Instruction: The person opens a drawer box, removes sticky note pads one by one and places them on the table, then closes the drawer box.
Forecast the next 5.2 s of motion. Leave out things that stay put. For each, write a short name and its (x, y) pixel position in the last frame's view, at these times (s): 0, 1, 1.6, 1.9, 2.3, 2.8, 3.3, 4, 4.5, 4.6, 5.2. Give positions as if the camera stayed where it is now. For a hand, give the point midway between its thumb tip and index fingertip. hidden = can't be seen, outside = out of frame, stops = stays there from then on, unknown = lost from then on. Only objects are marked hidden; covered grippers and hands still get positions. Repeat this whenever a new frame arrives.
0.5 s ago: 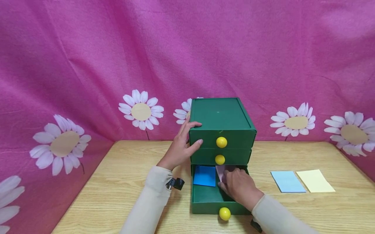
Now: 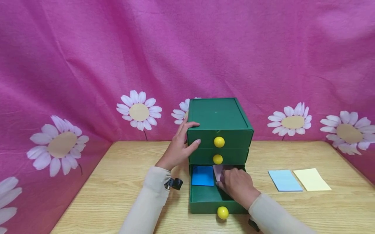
pink sticky note pad: (220, 173) (221, 175) (221, 174) (222, 175) (229, 178) (243, 180) (275, 181) (318, 191) (328, 197) (329, 199) (332, 203)
right hand: (223, 181) (223, 178) (223, 174) (224, 175) (230, 175) (240, 177) (268, 178) (309, 185) (321, 188) (321, 190) (323, 197)

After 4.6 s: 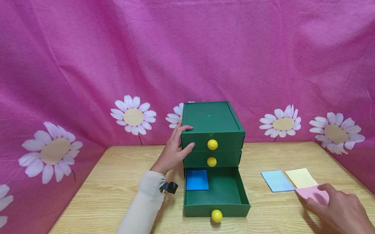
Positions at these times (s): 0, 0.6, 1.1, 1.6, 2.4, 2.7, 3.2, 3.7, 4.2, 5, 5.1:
pink sticky note pad: (313, 196) (317, 200) (318, 201) stops
right hand: (311, 189) (314, 196) (314, 202) (315, 205) (315, 207) (315, 206) (313, 204) (286, 179) (254, 173) (223, 176) (220, 177)

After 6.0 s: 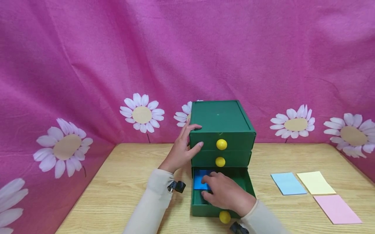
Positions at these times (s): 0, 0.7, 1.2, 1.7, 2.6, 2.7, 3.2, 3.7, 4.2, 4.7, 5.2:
dark blue sticky note pad: (203, 180) (207, 185) (209, 186) (209, 184) (210, 177) (210, 177) (211, 177) (212, 177) (214, 177) (214, 177) (220, 178)
right hand: (203, 186) (205, 186) (211, 185) (214, 183) (215, 180) (215, 181) (217, 181) (218, 180) (219, 182) (218, 179) (224, 180)

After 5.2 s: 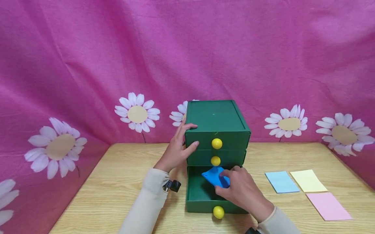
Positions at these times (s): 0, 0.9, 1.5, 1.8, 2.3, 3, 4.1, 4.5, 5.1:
dark blue sticky note pad: (216, 177) (234, 179) (250, 180) (257, 180) (271, 184) (283, 191) (294, 198) (297, 200) (298, 202)
right hand: (219, 178) (234, 183) (249, 185) (254, 185) (267, 186) (276, 193) (289, 199) (293, 202) (295, 205)

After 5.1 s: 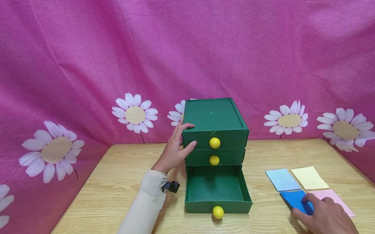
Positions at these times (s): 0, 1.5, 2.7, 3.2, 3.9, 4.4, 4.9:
right hand: (296, 203) (294, 208) (291, 202) (279, 187) (250, 176) (228, 180) (212, 190)

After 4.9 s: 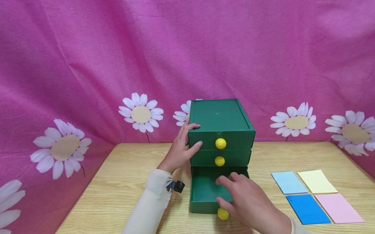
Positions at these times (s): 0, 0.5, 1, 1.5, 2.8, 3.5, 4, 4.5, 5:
green drawer with yellow knob: (221, 196) (221, 196) (222, 196) (223, 196) (222, 188) (221, 184) (221, 182) stops
right hand: (217, 190) (214, 205) (215, 213) (219, 217) (220, 204) (220, 197) (219, 194) (219, 190) (219, 187)

